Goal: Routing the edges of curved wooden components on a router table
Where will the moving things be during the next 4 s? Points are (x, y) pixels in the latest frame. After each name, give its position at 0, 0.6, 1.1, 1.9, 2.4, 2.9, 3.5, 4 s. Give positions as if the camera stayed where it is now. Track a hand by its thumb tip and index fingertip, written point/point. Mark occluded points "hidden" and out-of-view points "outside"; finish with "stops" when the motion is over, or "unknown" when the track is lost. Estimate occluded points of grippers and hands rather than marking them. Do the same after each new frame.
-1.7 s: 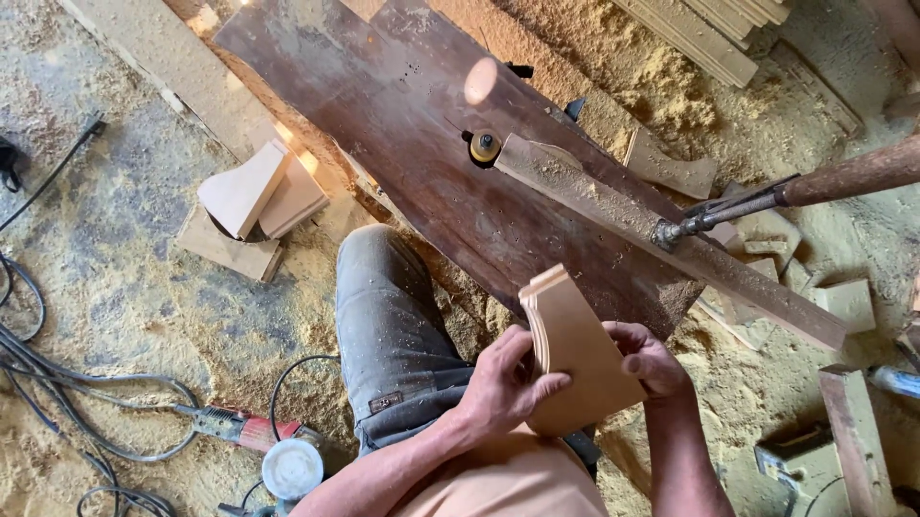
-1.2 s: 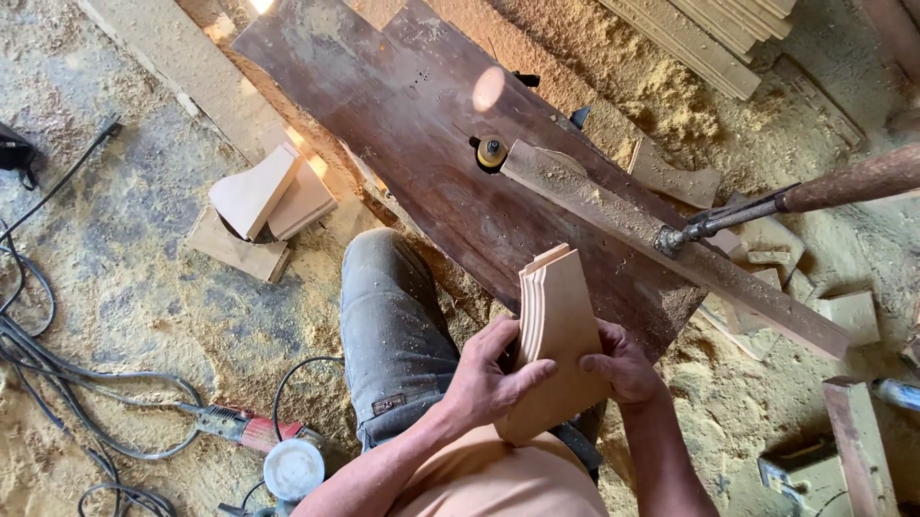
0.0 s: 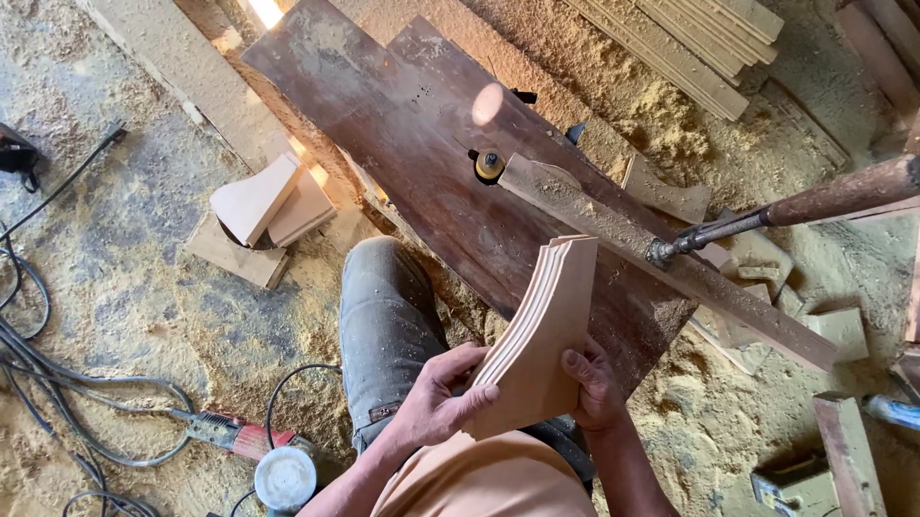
curved wooden piece with routed edge: (538, 349) (550, 387) (551, 395) (595, 372) (620, 395) (639, 414) (585, 366) (240, 329)
left hand: (495, 389)/(505, 362) (528, 360)/(530, 317) (535, 372)/(549, 332) (581, 408)/(590, 354) (594, 422)/(615, 382) (598, 413)/(624, 385) (558, 396)/(570, 340) (244, 356)/(219, 355)
right hand: (568, 354)/(556, 331) (553, 364)/(512, 369) (562, 364)/(548, 355) (620, 387)/(601, 349) (632, 415)/(624, 384) (650, 433)/(642, 388) (606, 385)/(598, 357) (557, 417)/(534, 387)

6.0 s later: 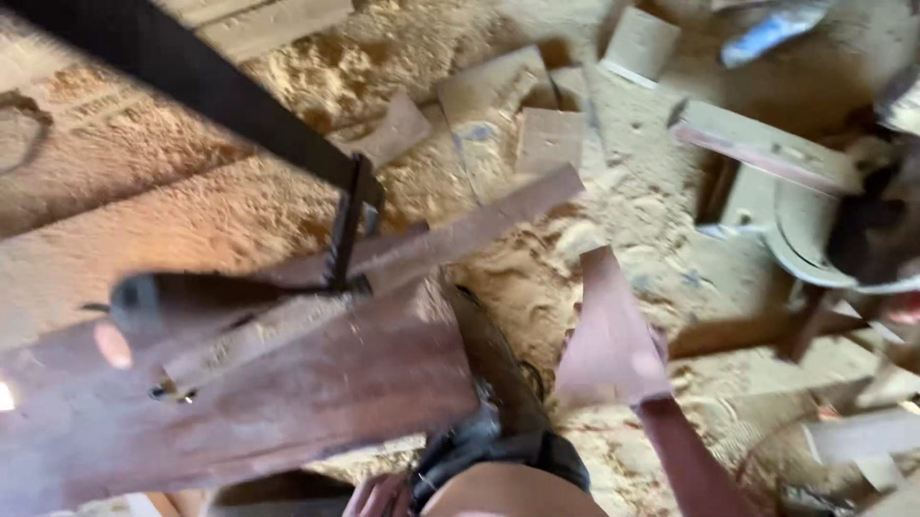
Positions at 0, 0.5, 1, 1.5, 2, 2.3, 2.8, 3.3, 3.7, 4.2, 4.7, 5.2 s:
smooth pale curved wooden piece: (609, 342) outside outside outside (270, 479) (254, 461) (258, 431) (246, 429) (247, 420) (248, 420) (246, 422) (237, 430)
left hand: (398, 494)/(409, 486) outside/(428, 480) outside outside/(308, 484) (375, 488)/(299, 472) (381, 454)/(315, 438) (358, 427)/(310, 418) (369, 426)/(293, 417) (369, 420)/(298, 410) (371, 417)/(298, 406) (360, 418)/(280, 418) (354, 425)/(259, 424)
right hand: (565, 329)/(567, 325) (540, 399)/(540, 390) (501, 437)/(452, 421) (352, 516)/(344, 428) (398, 458)/(326, 445) (353, 463)/(318, 450) (322, 409)/(297, 404) (307, 414)/(287, 406) (310, 410)/(291, 393) (311, 424)/(283, 398) (319, 431)/(278, 400) (313, 435)/(274, 403)

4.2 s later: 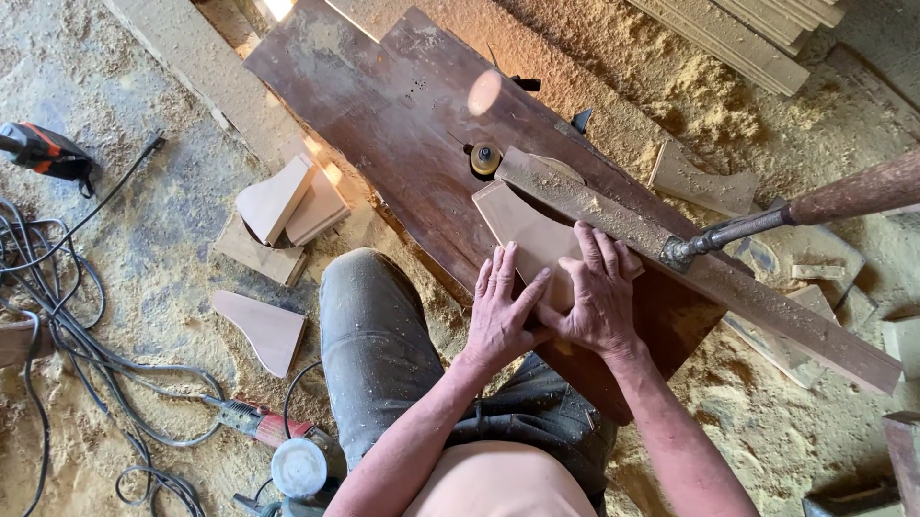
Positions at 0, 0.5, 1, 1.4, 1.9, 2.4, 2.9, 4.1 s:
smooth pale curved wooden piece: (536, 243) (534, 242) (527, 240) (527, 241) (506, 243) (507, 243) (524, 278) (610, 325)
left hand: (553, 334)/(550, 272) (551, 326)/(537, 264) (546, 325)/(528, 252) (543, 329)/(524, 254) (520, 322)/(499, 253) (510, 319)/(490, 251) (510, 351)/(510, 286) (597, 417)/(601, 353)
right hand: (544, 293)/(564, 258) (532, 301)/(557, 255) (524, 299)/(551, 253) (519, 303)/(550, 255) (498, 302)/(526, 256) (489, 294)/(513, 260) (507, 333)/(532, 297) (586, 373)/(620, 332)

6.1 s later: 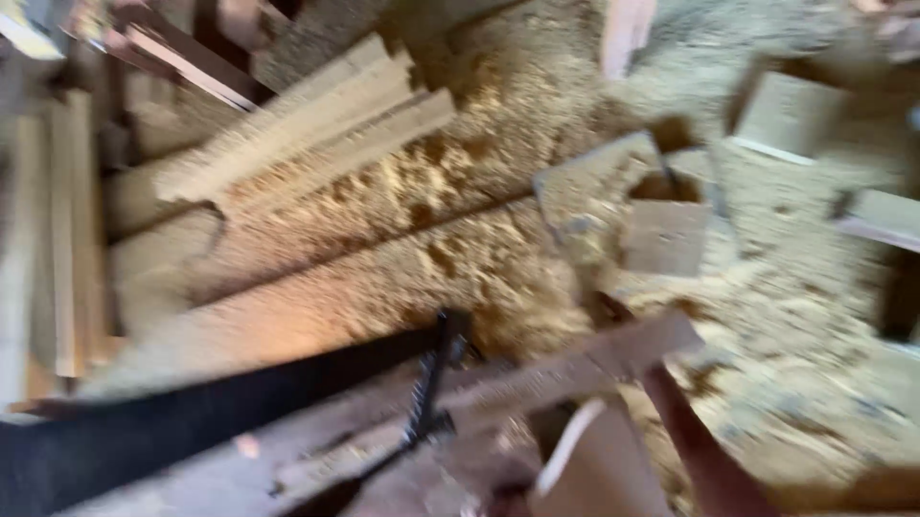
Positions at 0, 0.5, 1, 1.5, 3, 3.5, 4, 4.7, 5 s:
smooth pale curved wooden piece: (597, 462) outside outside outside hidden hidden hidden hidden hidden
right hand: (606, 338)/(615, 319) outside/(714, 513) outside outside outside outside outside stops

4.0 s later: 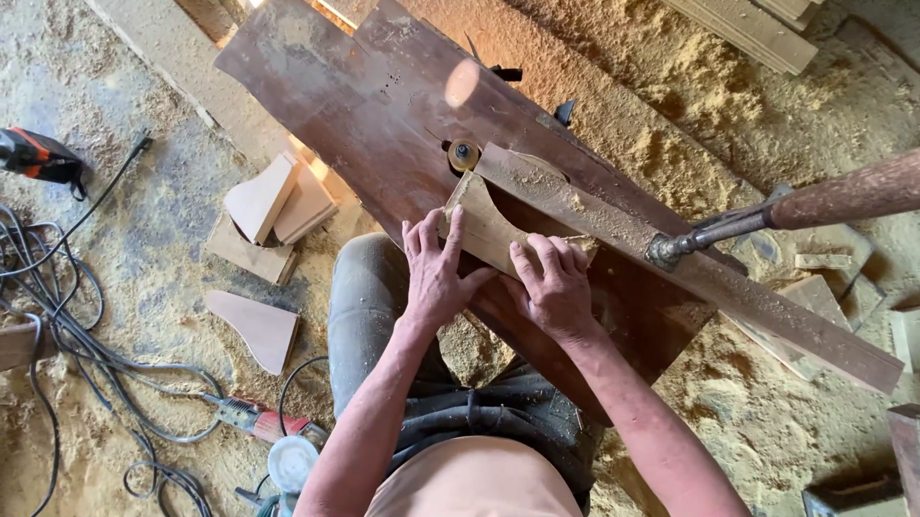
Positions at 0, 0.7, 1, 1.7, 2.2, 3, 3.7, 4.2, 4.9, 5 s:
rough dusty curved wooden piece: (502, 237) (495, 231) (494, 229) (488, 227) (485, 224) (482, 224) (480, 221) (477, 218) (468, 212) (468, 211)
left hand: (496, 279)/(462, 207) (493, 274)/(459, 207) (491, 272)/(455, 206) (488, 269)/(451, 203) (485, 267)/(448, 202) (482, 267)/(446, 202) (480, 264)/(444, 199) (479, 262)/(442, 197) (472, 256)/(437, 191) (471, 256)/(436, 190)
right hand: (500, 274)/(514, 245) (495, 270)/(511, 244) (493, 268)/(509, 241) (489, 265)/(505, 239) (486, 264)/(502, 237) (484, 262)/(498, 234) (481, 259)/(497, 232) (477, 259)/(495, 231) (471, 253)/(486, 225) (469, 252)/(485, 224)

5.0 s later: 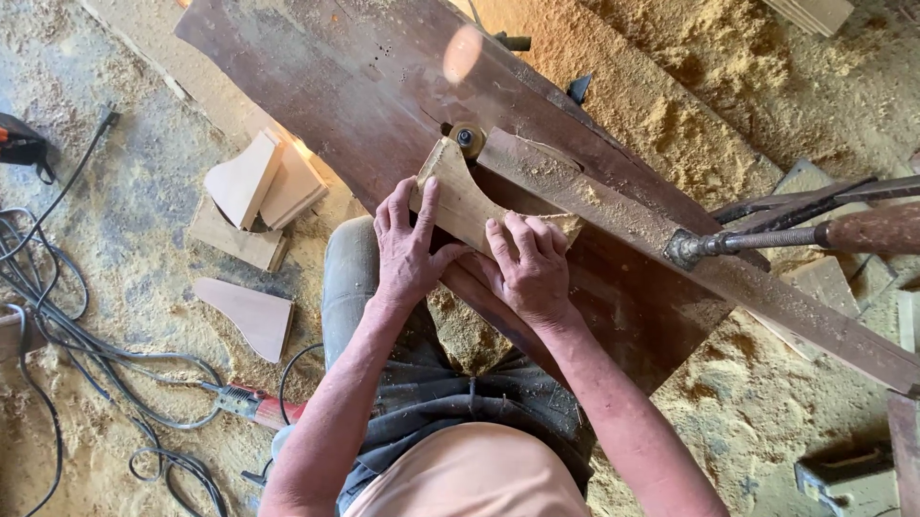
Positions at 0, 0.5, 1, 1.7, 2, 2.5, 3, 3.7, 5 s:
rough dusty curved wooden piece: (471, 205) (468, 204) (464, 198) (461, 189) (459, 186) (455, 179) (452, 172) (446, 158) (437, 137)
left hand: (475, 253)/(436, 182) (468, 248)/(433, 177) (458, 240)/(431, 169) (444, 223)/(430, 161) (442, 220)/(429, 156) (439, 211)/(427, 149) (432, 200)/(423, 139) (426, 186)/(422, 123) (412, 155)/(421, 91)
right hand: (473, 250)/(491, 221) (470, 246)/(487, 215) (464, 239)/(481, 209) (456, 230)/(478, 200) (455, 228)/(475, 198) (453, 222)/(471, 194) (447, 216)/(469, 190) (441, 204)/(462, 182) (423, 184)/(445, 164)

